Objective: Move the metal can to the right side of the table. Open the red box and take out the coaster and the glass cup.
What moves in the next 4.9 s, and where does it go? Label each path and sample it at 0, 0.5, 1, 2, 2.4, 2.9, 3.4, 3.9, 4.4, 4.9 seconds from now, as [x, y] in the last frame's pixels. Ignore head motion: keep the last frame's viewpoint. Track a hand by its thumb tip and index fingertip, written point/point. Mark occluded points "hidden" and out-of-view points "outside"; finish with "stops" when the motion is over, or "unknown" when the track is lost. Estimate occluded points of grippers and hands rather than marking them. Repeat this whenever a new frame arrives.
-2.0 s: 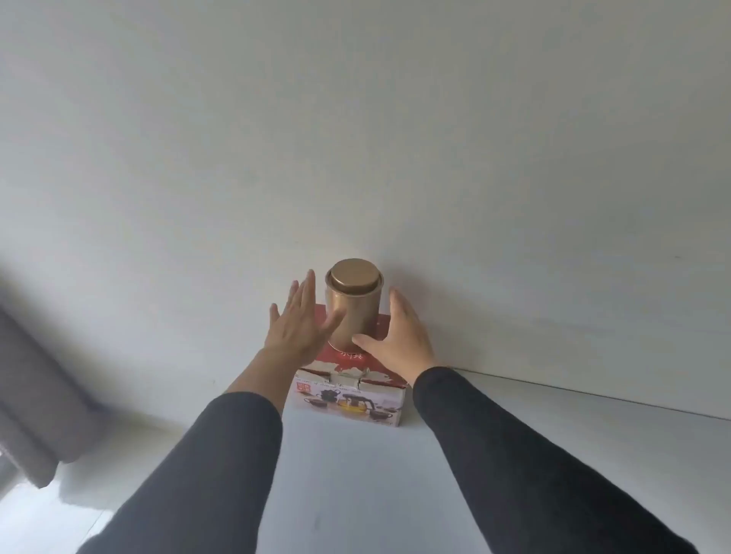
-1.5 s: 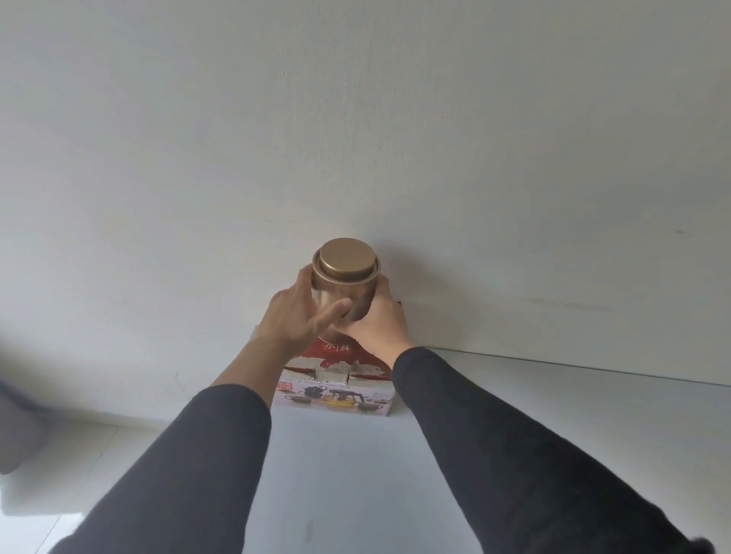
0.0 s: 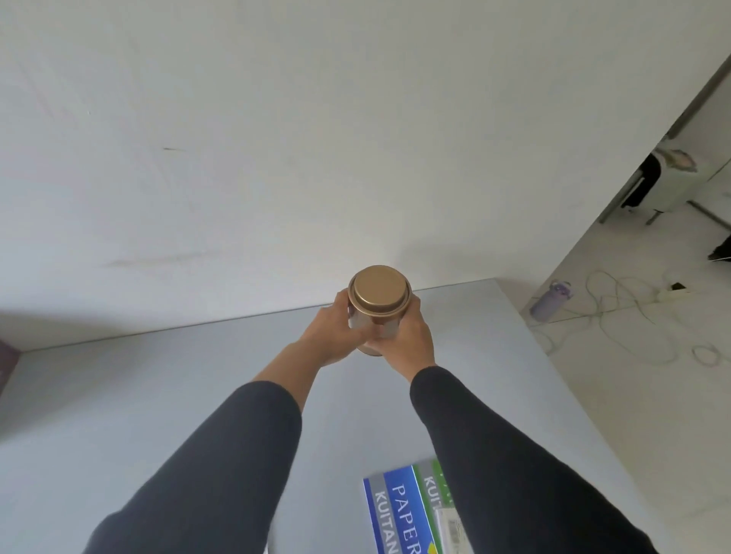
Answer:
gold metal can: [378, 306] [379, 303] [377, 290] [377, 296] stops
red cardboard box: [7, 363] [7, 363] [7, 363] [7, 363] [7, 363] [7, 363] [7, 375] outside outside outside
left hand: [381, 325]/[357, 290] [380, 318]/[360, 283] [374, 304]/[349, 285] outside outside outside outside outside outside outside
right hand: [359, 335]/[392, 294] [366, 326]/[393, 291] [374, 312]/[395, 293] [44, 383]/[114, 336] outside outside outside outside outside outside

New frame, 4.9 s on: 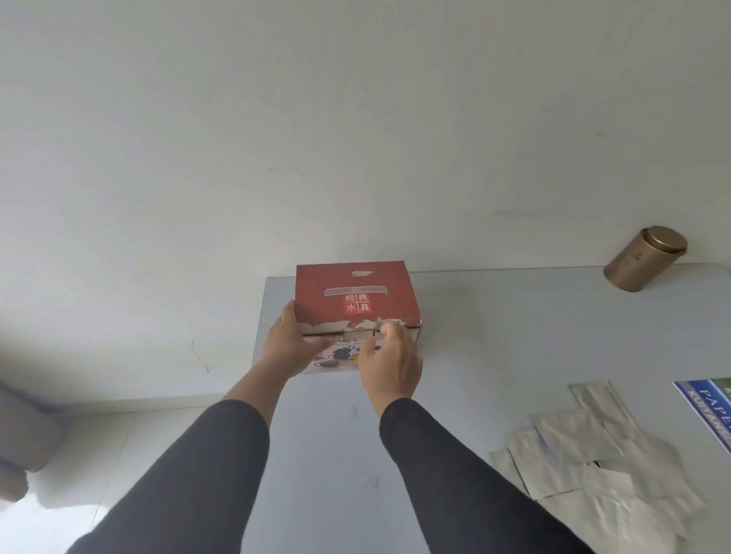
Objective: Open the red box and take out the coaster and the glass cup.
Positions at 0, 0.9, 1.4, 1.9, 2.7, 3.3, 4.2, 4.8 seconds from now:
red cardboard box: [355, 315] [358, 319] [357, 310] [350, 299] [352, 302] [350, 299] stops
left hand: [335, 338]/[303, 305] [327, 334]/[302, 309] [318, 272]/[324, 243] [324, 277]/[328, 233] [290, 302]/[300, 275] [364, 334]/[332, 280] [339, 343]/[335, 278] [337, 342]/[334, 278]
right hand: [375, 335]/[381, 330] [404, 319]/[409, 331] [406, 268]/[405, 265] [355, 296]/[353, 278] [396, 283]/[406, 286] [378, 307]/[391, 282] [362, 303]/[381, 269] [364, 303]/[381, 259]

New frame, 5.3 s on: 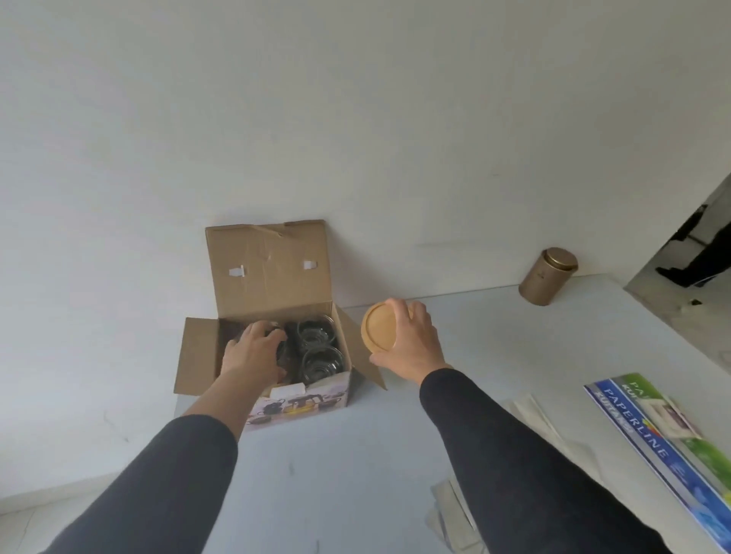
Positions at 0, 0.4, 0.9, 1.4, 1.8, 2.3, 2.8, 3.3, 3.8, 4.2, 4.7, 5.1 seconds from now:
round wooden coaster: [383, 328] [374, 340] [375, 343] [428, 315] [479, 312] [476, 309] [472, 308] [482, 300] [486, 304] stops
round wooden coaster: [267, 385] [267, 385] [276, 379] [341, 302] [444, 317] [446, 314] stops
left hand: [290, 366]/[288, 331] [280, 388]/[287, 371] [270, 382]/[284, 368] [335, 282]/[326, 284] [429, 301]/[424, 302] [447, 298]/[425, 294] [459, 321]/[431, 293] [450, 309]/[423, 281] [334, 313]/[310, 284] [274, 355]/[257, 321] [272, 358]/[256, 321] [270, 359]/[255, 320]
right hand: [372, 354]/[386, 303] [366, 369]/[377, 314] [367, 372]/[379, 318] [421, 339]/[434, 291] [479, 326]/[486, 293] [476, 316]/[482, 290] [473, 317]/[482, 286] [477, 295]/[489, 267] [392, 309]/[403, 280] [318, 360]/[332, 328] [305, 381]/[316, 334] [304, 375]/[317, 338]

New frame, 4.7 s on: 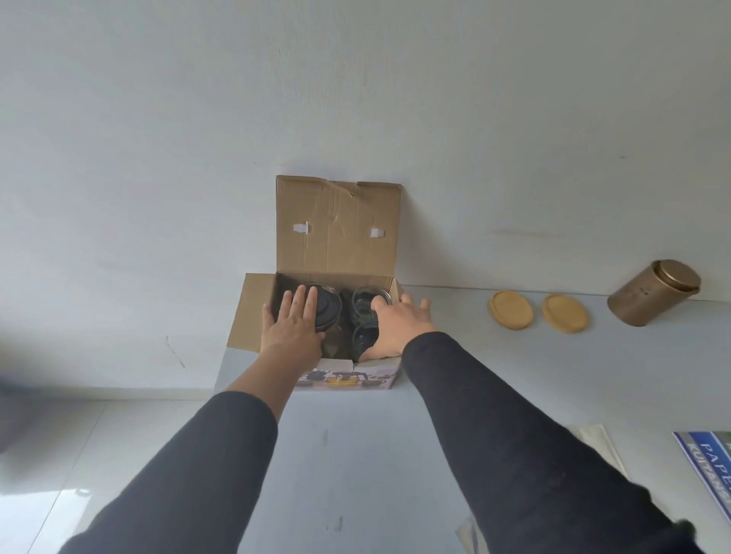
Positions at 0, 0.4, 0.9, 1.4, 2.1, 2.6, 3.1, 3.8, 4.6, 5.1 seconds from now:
glass cup with black handle: [368, 340] [367, 331] [428, 298] [559, 329] [593, 354] [598, 348] [603, 353] stops
glass cup with black handle: [369, 304] [369, 304] [369, 304] [369, 304] [369, 304] [369, 304] [369, 304] [361, 301] [517, 321] [537, 351]
left hand: [323, 325]/[312, 284] [321, 326]/[312, 283] [326, 308]/[319, 281] [489, 346]/[479, 319] [521, 400]/[493, 343] [525, 403]/[502, 351] [422, 299]/[421, 268] [325, 290]/[322, 271] [487, 328]/[477, 295] [489, 419]/[472, 362]
right hand: [353, 357]/[371, 309] [354, 350]/[372, 314] [406, 307]/[434, 277] [528, 334]/[575, 315] [588, 369]/[597, 333] [595, 361]/[606, 318] [504, 292]/[502, 275] [350, 315]/[371, 281] [494, 330]/[523, 301] [518, 364]/[538, 327]

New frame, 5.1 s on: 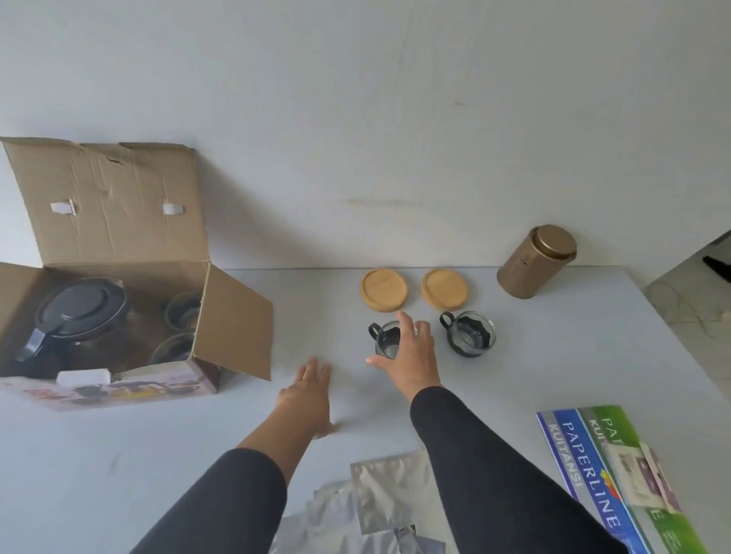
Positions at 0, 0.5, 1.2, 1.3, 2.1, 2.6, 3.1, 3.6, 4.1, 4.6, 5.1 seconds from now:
glass cup with black handle: [174, 350] [174, 350] hidden hidden hidden hidden [144, 308] [248, 285] [436, 306] [492, 353] [476, 381]
left hand: [334, 421]/[326, 356] [333, 419]/[330, 359] [96, 310]/[101, 279] [91, 314]/[94, 279] [89, 314]/[91, 276] [90, 314]/[92, 277] [90, 315]/[92, 277] [128, 288]/[132, 265] [358, 369]/[348, 331] [390, 405]/[361, 351] [387, 405]/[361, 350]
right hand: [368, 357]/[396, 312] [369, 345]/[408, 308] [134, 334]/[144, 312] [130, 357]/[149, 334] [161, 339]/[177, 314] [148, 354]/[161, 317] [100, 325]/[147, 291] [206, 291]/[264, 261] [404, 315]/[453, 281] [466, 360]/[505, 327] [457, 393]/[492, 353]

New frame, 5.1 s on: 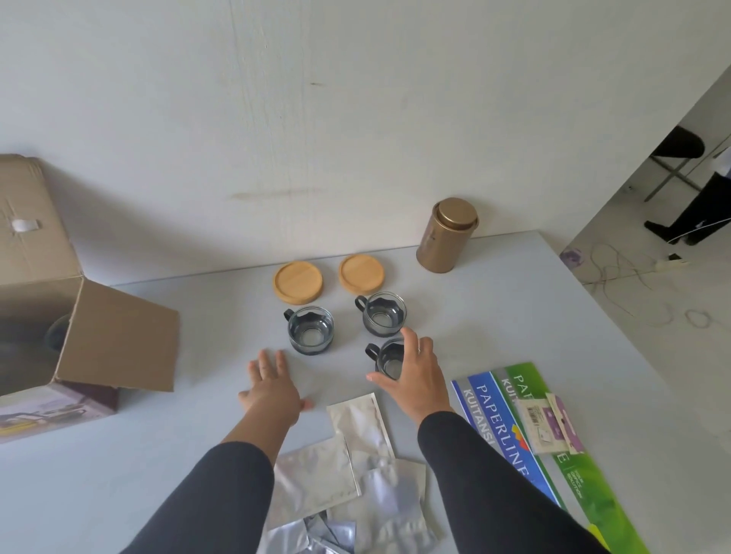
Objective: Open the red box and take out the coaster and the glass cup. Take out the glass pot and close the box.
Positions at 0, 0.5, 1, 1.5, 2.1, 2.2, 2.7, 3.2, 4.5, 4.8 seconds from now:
glass cup with black handle: [393, 359] [408, 362] stops
glass cup with black handle: [58, 332] [58, 332] [58, 332] [62, 339] outside outside [216, 371] [307, 390] [283, 405] [283, 405]
left hand: [306, 396]/[276, 345] [221, 339]/[228, 329] outside outside outside outside [142, 386]/[156, 356] [234, 450]/[224, 395] outside outside
right hand: [367, 373]/[402, 329] [304, 310]/[322, 286] [4, 356]/[19, 324] [52, 352]/[80, 310] outside/[13, 277] outside/[17, 266] [183, 387]/[242, 344] [282, 411]/[322, 358] outside outside

